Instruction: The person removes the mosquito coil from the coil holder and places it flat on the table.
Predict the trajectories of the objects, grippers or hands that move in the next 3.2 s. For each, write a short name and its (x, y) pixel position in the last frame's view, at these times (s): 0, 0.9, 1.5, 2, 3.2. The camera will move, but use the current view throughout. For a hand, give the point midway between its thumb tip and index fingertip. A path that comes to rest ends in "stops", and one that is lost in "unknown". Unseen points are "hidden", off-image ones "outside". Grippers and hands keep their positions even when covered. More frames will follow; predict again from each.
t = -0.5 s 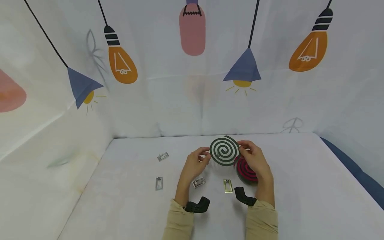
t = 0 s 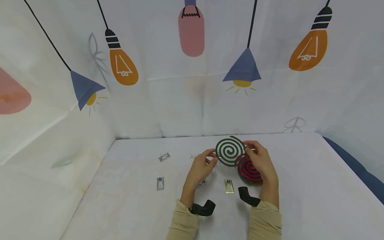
green spiral mosquito coil: (230, 151) (241, 155) (245, 158) (249, 162) (251, 166)
left hand: (218, 156) (230, 161) (234, 164) (237, 167) (242, 174)
right hand: (247, 146) (258, 150) (260, 153) (264, 155) (265, 155)

